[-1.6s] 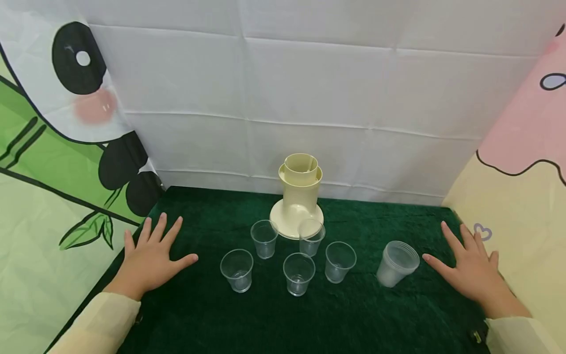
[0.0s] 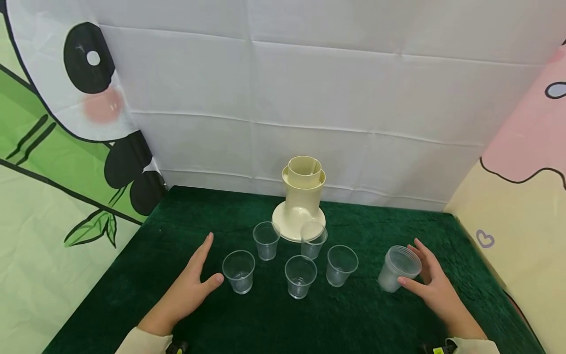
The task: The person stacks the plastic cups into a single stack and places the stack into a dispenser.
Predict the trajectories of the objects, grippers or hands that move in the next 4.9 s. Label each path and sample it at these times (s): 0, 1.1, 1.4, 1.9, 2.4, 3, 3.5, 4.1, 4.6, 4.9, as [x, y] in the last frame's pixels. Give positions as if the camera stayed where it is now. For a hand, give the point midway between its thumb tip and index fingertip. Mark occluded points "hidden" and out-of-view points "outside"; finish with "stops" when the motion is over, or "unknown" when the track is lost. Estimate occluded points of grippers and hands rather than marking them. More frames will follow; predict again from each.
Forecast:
clear plastic cup: [240, 271] [240, 271] [240, 271] [240, 271] [240, 271] [242, 262] [251, 248] [278, 235] [306, 228] [322, 225]
left hand: [212, 249] [224, 256] [225, 258] [230, 260] [234, 261] [236, 252] [245, 238] [273, 222] [298, 213] [314, 211]
right hand: [398, 254] [387, 256] stops

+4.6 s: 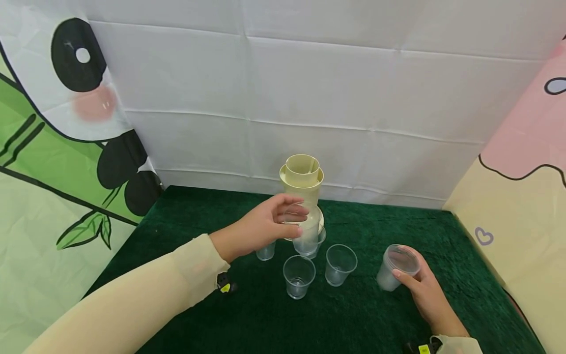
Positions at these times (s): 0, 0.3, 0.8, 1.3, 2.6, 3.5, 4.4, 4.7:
clear plastic cup: [304, 228] [321, 225] [340, 211] [372, 211] [409, 234] [403, 259] stops
left hand: [296, 214] [312, 211] [333, 196] [368, 196] [407, 220] [400, 248] [394, 253] [393, 249]

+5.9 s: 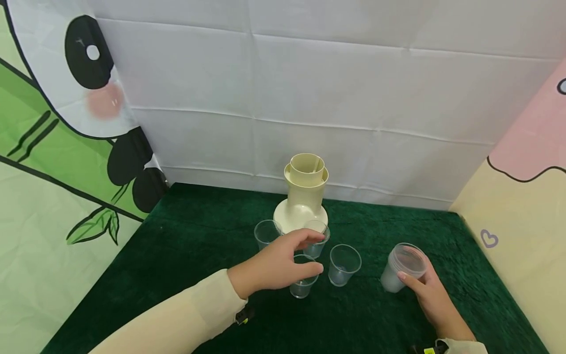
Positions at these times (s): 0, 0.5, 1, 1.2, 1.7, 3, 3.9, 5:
clear plastic cup: [267, 234] [267, 234] [267, 234] [267, 234] [267, 234] [272, 237] [273, 235] [283, 224]
left hand: [316, 249] [278, 235] [255, 227] [251, 225] [251, 225] [261, 225] [267, 225] [275, 214]

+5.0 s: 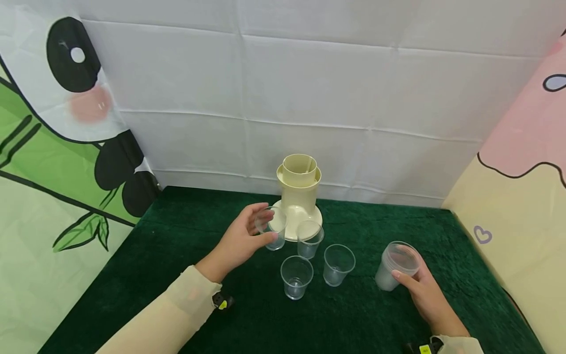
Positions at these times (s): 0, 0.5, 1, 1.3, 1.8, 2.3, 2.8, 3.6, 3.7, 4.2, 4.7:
clear plastic cup: [272, 228] [286, 229] [294, 231] [298, 234] [308, 237] [330, 239] [349, 240] [372, 230] [375, 229] [395, 226] [399, 224]
left hand: [265, 217] [279, 217] [288, 220] [292, 222] [302, 224] [322, 223] [344, 224] [366, 212] [370, 211] [389, 210] [396, 210]

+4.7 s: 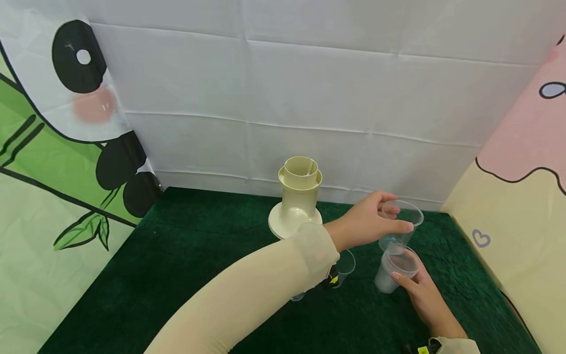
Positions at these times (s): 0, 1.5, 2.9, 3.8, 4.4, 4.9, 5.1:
clear plastic cup: [399, 226] [407, 234] [404, 257] [400, 264] stops
left hand: [396, 211] [403, 220] [401, 245] [391, 240] [391, 241] [374, 245] [362, 248]

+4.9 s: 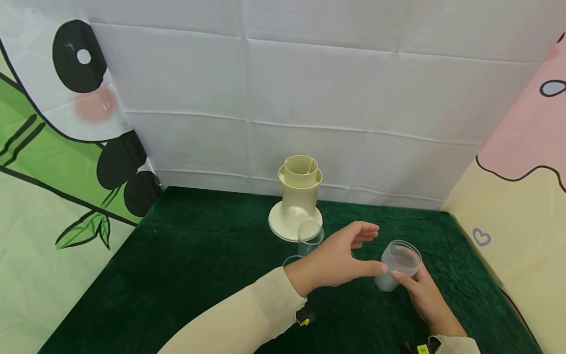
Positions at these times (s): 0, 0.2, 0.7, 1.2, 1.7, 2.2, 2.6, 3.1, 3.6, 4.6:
clear plastic cup: [292, 260] [292, 260] [292, 260] [292, 260] [292, 260] [292, 260] [292, 260] [297, 274] [299, 275] [307, 278]
left hand: [374, 243] [361, 247] [332, 247] [294, 252] [276, 257] [283, 261] [288, 263] [290, 267] [295, 268] [299, 267]

